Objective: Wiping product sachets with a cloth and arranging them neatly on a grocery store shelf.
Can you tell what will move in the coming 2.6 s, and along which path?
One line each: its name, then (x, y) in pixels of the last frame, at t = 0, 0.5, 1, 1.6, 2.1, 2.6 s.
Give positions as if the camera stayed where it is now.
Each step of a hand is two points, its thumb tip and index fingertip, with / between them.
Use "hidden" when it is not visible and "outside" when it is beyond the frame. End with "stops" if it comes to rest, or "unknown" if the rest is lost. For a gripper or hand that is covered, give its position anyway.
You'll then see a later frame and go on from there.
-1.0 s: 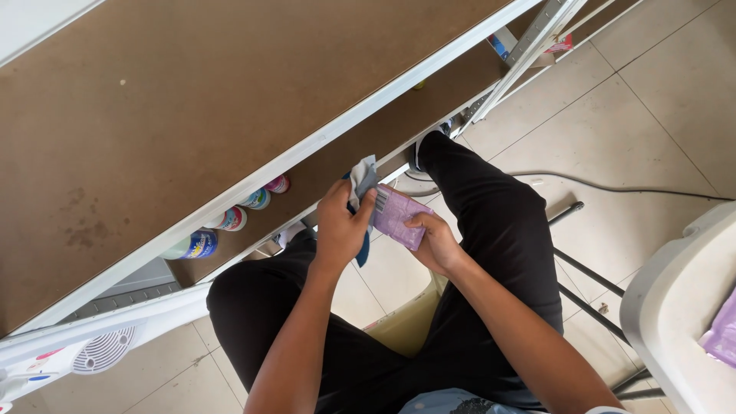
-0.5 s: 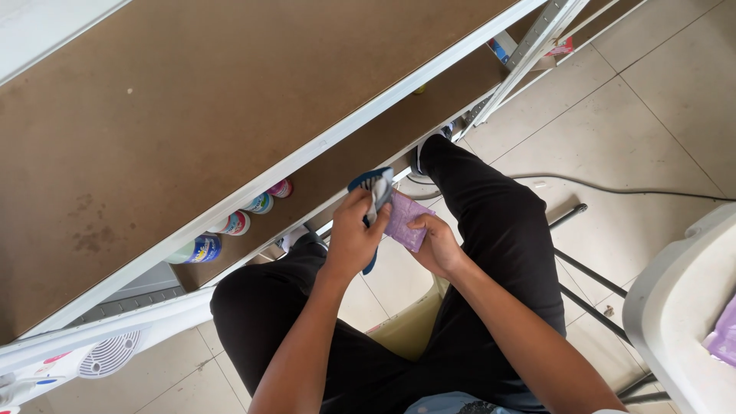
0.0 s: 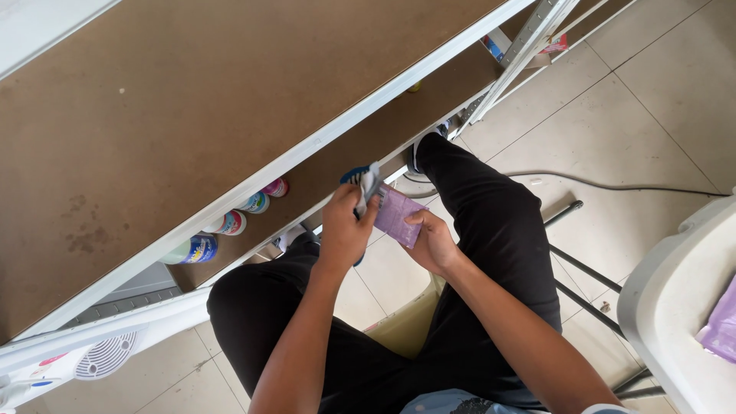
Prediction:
purple product sachet: (397, 215) (397, 218) (402, 226) (401, 232) (400, 227) (370, 194)
blue and gray cloth: (365, 189) (374, 193) (391, 196) (397, 204) (390, 199) (399, 209)
left hand: (380, 201)/(375, 199) (389, 197)/(381, 192) (402, 208)/(393, 207) (408, 218)/(399, 213) (404, 210)/(395, 209) (409, 220)/(399, 209)
right hand: (410, 219)/(384, 199) (433, 188)/(378, 197) (430, 190)/(379, 207) (433, 188)/(377, 206) (430, 187)/(374, 208) (436, 180)/(374, 187)

